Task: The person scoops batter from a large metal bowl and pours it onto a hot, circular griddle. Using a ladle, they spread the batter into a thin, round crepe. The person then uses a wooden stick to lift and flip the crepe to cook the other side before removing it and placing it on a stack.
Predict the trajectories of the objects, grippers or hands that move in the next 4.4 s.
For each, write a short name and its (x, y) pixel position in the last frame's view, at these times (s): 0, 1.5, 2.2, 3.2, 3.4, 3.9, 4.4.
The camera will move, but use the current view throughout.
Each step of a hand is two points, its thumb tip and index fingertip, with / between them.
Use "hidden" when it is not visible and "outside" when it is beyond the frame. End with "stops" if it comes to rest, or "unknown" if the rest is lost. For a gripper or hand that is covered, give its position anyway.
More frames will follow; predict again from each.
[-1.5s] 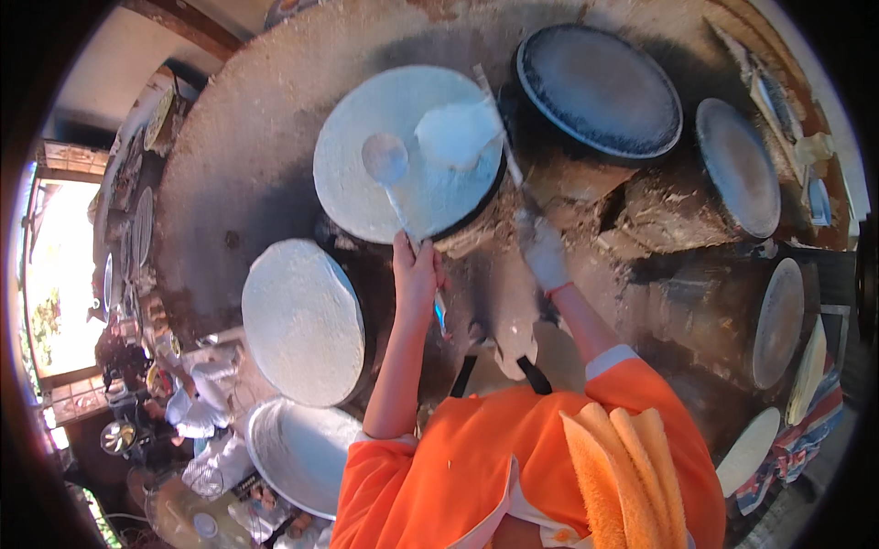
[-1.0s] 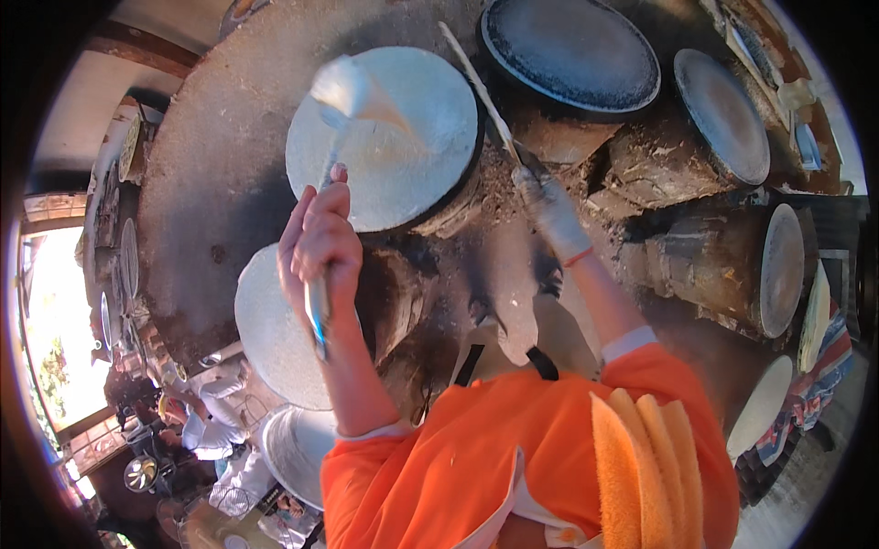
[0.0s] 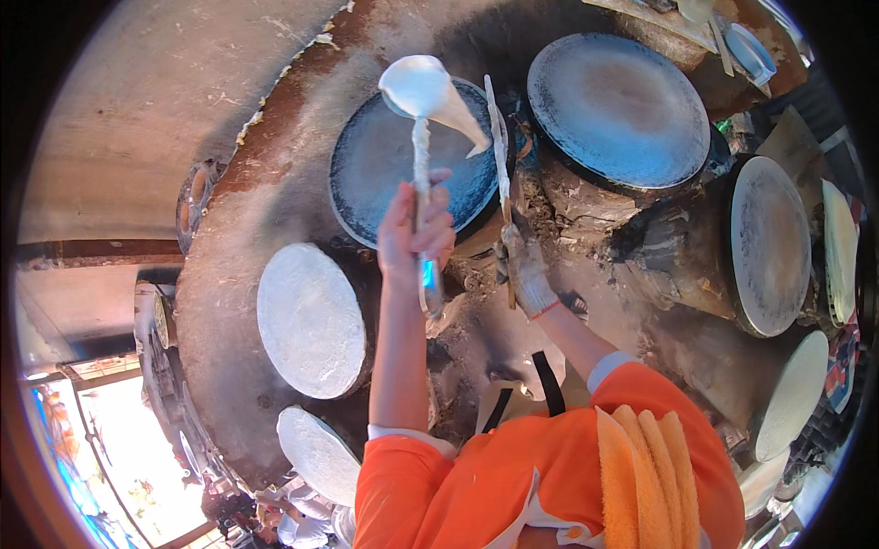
long-handled metal ladle: (422, 167) (379, 198) (357, 241) (410, 304) (363, 302) (290, 345) (326, 369)
flat wooden spreading stick: (503, 185) (490, 131) (433, 128) (429, 216) (430, 232) (387, 232) (417, 268)
left hand: (409, 187)/(436, 176) (390, 224)/(375, 194) (388, 270)/(361, 248) (441, 347)/(420, 327) (394, 353)/(382, 335) (328, 382)/(301, 360) (370, 405)/(346, 377)
right hand: (513, 231)/(506, 221) (503, 175)/(507, 151) (476, 148)/(467, 145) (495, 218)/(490, 211) (467, 271)/(460, 263) (393, 280)/(389, 278) (437, 292)/(436, 292)

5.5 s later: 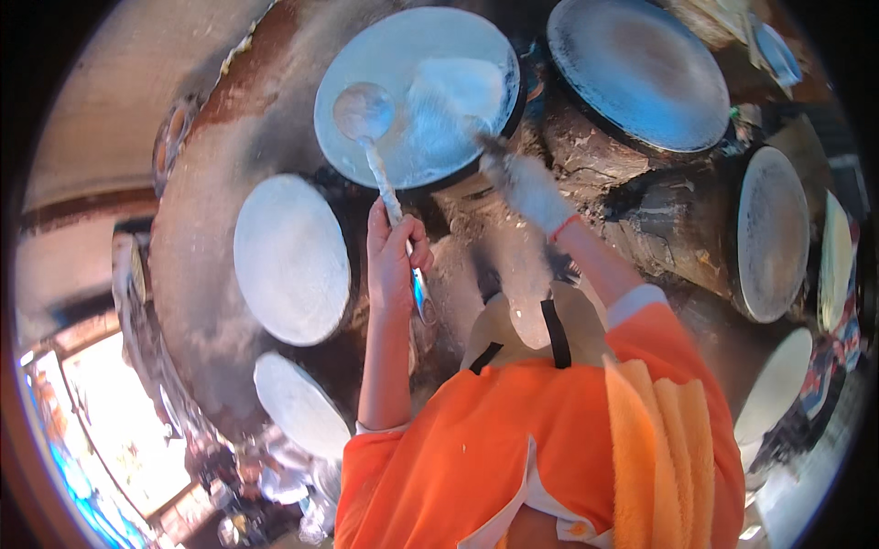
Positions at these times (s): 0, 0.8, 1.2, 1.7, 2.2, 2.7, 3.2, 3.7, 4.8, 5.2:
long-handled metal ladle: (389, 198) (418, 89) outside (642, 63) (659, 43) (611, 17) (670, 39) (623, 17) outside (536, 72)
flat wooden spreading stick: (474, 130) (584, 106) (580, 125) (679, 134) (702, 131) (683, 78) (673, 79) (660, 53) (667, 53) (639, 73)
left hand: (412, 221)/(400, 195) (392, 89)/(439, 81) outside/(707, 6) (622, 87)/(627, 74) (646, 57)/(646, 52) (600, 19)/(597, 27) (651, 35)/(675, 47) (606, 25)/(627, 22) (566, 25)/(569, 34) (535, 114)/(527, 84)
right hand: (496, 174)/(489, 162) (596, 181)/(587, 183) (583, 202)/(573, 195) (680, 190)/(673, 179) (680, 180)/(681, 167) (675, 129)/(682, 127) (656, 118)/(668, 124) (660, 105)/(667, 88) (673, 110)/(671, 109) (670, 125)/(662, 117)

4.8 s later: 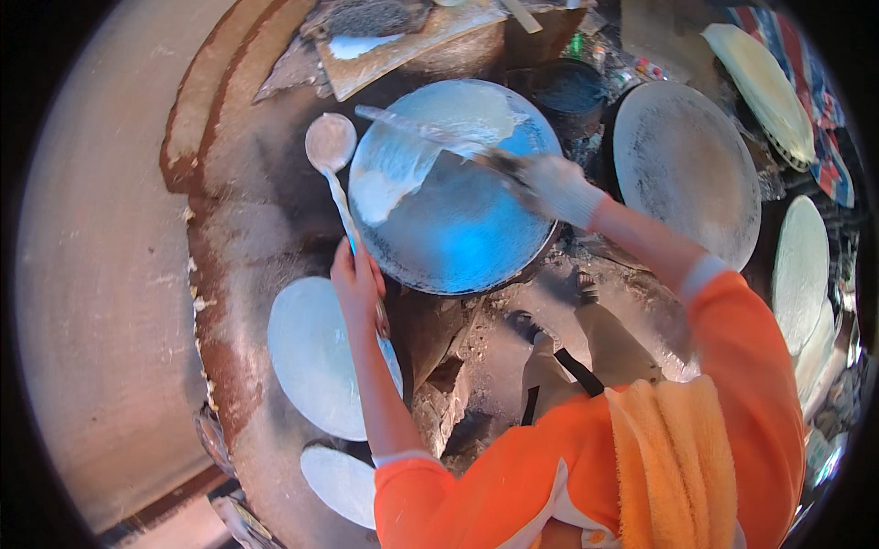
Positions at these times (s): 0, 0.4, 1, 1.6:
long-handled metal ladle: (346, 217) (389, 282) (458, 354) (323, 406)
flat wooden spreading stick: (460, 145) (455, 200) (511, 206) (395, 284)
left hand: (366, 244)/(376, 242) (416, 317)/(391, 301) (487, 394)/(466, 380) (355, 438)/(345, 411)
right hand: (508, 202)/(510, 193) (516, 222)/(509, 208) (553, 235)/(546, 224) (427, 324)/(429, 325)

